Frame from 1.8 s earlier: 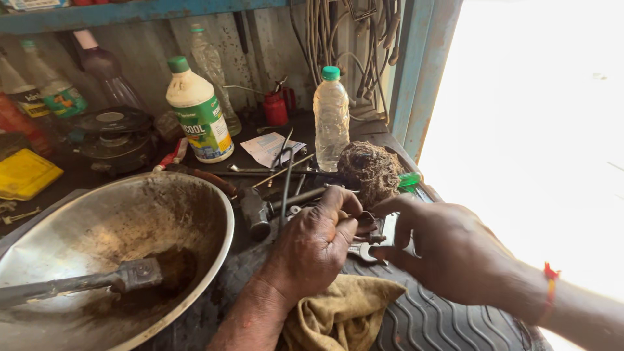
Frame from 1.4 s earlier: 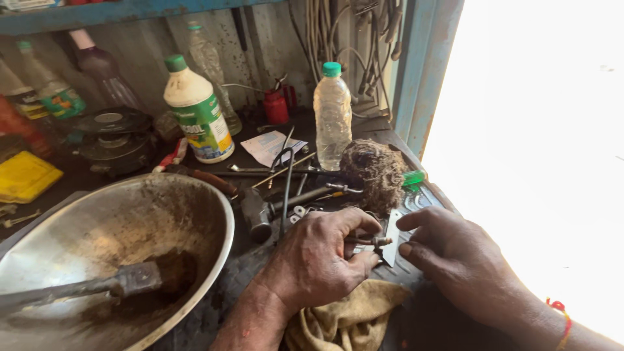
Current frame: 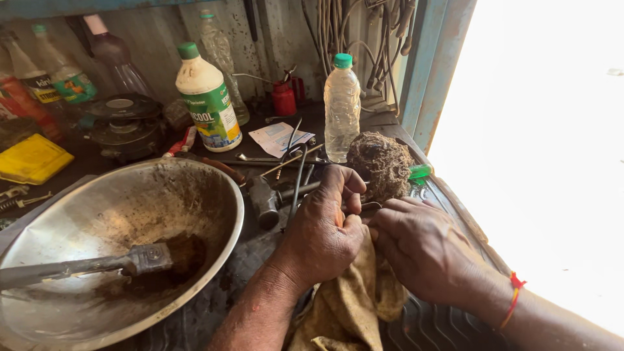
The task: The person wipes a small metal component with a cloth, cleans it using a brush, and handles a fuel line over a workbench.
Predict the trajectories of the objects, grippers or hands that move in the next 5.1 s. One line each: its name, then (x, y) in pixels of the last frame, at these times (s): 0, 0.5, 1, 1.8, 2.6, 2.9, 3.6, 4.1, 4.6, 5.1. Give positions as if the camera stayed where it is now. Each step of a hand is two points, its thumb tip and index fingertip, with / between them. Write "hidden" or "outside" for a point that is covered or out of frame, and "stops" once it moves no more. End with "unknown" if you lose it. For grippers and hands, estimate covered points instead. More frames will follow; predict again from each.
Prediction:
dirty yellow cloth: (349, 297) (381, 265) (360, 287) (416, 240) (387, 270) (390, 264) (384, 276) (383, 262) (377, 256) (371, 263)
black fuel hose with copper ends: (294, 195) (295, 192) (298, 189) (301, 182) (325, 232) (326, 230) (301, 276) (297, 240) (292, 206) (281, 139)
left hand: (354, 218)/(359, 188) (352, 211)/(358, 186) (356, 216)/(360, 189) (355, 210)/(361, 186) (304, 160)/(284, 145) (311, 176)/(279, 158) (319, 172)/(294, 157) (294, 168)/(290, 164) (292, 164)/(284, 155) (284, 151)/(286, 134)
right hand: (378, 237)/(378, 233) (424, 184)/(420, 185) (382, 246)/(375, 231) (451, 181)/(439, 179) (394, 217)/(396, 219) (400, 210)/(399, 213) (395, 239)/(389, 229) (391, 224)/(394, 220) (382, 235)/(378, 221) (379, 254)/(376, 241)

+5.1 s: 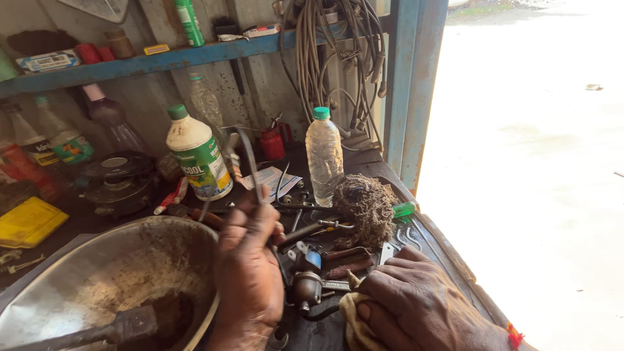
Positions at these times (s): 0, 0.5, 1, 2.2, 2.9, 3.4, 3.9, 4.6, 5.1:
dirty yellow cloth: (357, 322) (355, 324) (379, 325) (338, 349) (313, 337) outside outside stops
black fuel hose with copper ends: (259, 200) (262, 212) (278, 204) (217, 271) (196, 279) (185, 243) (206, 247) (233, 282) (260, 249)
curled piece of brown sandpaper: (347, 262) (347, 262) (347, 262) (347, 262) (347, 262) (347, 262) (347, 262) (348, 254) (446, 318)
left hand: (264, 210)/(266, 192) (299, 220)/(267, 170) (296, 215)/(294, 183) (248, 214)/(301, 209) (263, 206)/(309, 215) (254, 195)/(306, 212) (265, 197)/(305, 214) (279, 216)/(316, 222) (317, 202)/(347, 221)
right hand: (364, 310)/(362, 295) (361, 299)/(360, 289) (390, 266)/(384, 266) (351, 308)/(338, 315) outside/(331, 334) outside/(316, 344) (345, 301)/(341, 292) (348, 252)/(361, 247) (461, 326)/(458, 316)

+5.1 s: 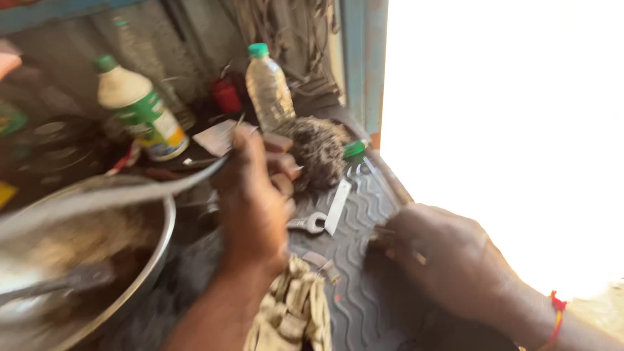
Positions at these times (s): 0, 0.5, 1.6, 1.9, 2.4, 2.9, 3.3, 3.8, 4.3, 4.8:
black fuel hose with copper ends: (180, 185) (258, 173) (313, 141) (289, 138) (295, 146) (265, 154) (209, 206) (202, 211) (198, 226) (204, 231)
curled piece of brown sandpaper: (380, 239) (415, 219) (359, 258) (354, 255) (343, 262) (335, 262) (326, 268) (333, 264) (331, 258) (317, 262)
left hand: (237, 132)/(280, 153) (327, 140)/(354, 170) (334, 140)/(347, 186) (336, 140)/(350, 183) (337, 143)/(349, 182) (331, 145)/(345, 182) (306, 135)/(336, 167) (300, 142)/(341, 181) (291, 140)/(315, 182) (287, 137)/(316, 177)
right hand: (395, 245)/(393, 236) (428, 228)/(421, 223) (365, 260)/(364, 234) (363, 258)/(364, 242) (358, 269)/(356, 250) (350, 274)/(351, 251) (336, 274)/(352, 249) (338, 270)/(355, 251) (334, 269)/(354, 249) (343, 268)/(350, 244)

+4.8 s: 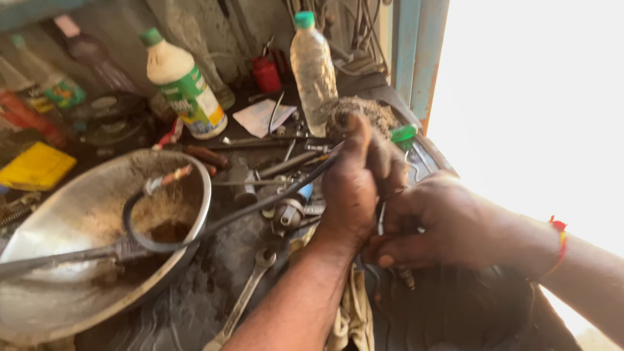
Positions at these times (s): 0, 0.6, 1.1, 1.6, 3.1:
curled piece of brown sandpaper: (371, 252) (376, 244) (386, 246) (377, 237) (380, 244)
left hand: (352, 113)/(379, 160) (353, 111)/(373, 164) (361, 111)/(386, 162) stops
right hand: (398, 261)/(407, 236) (392, 253)/(427, 245) (390, 254)/(428, 252) (387, 242)/(429, 247) (382, 248)/(426, 243)

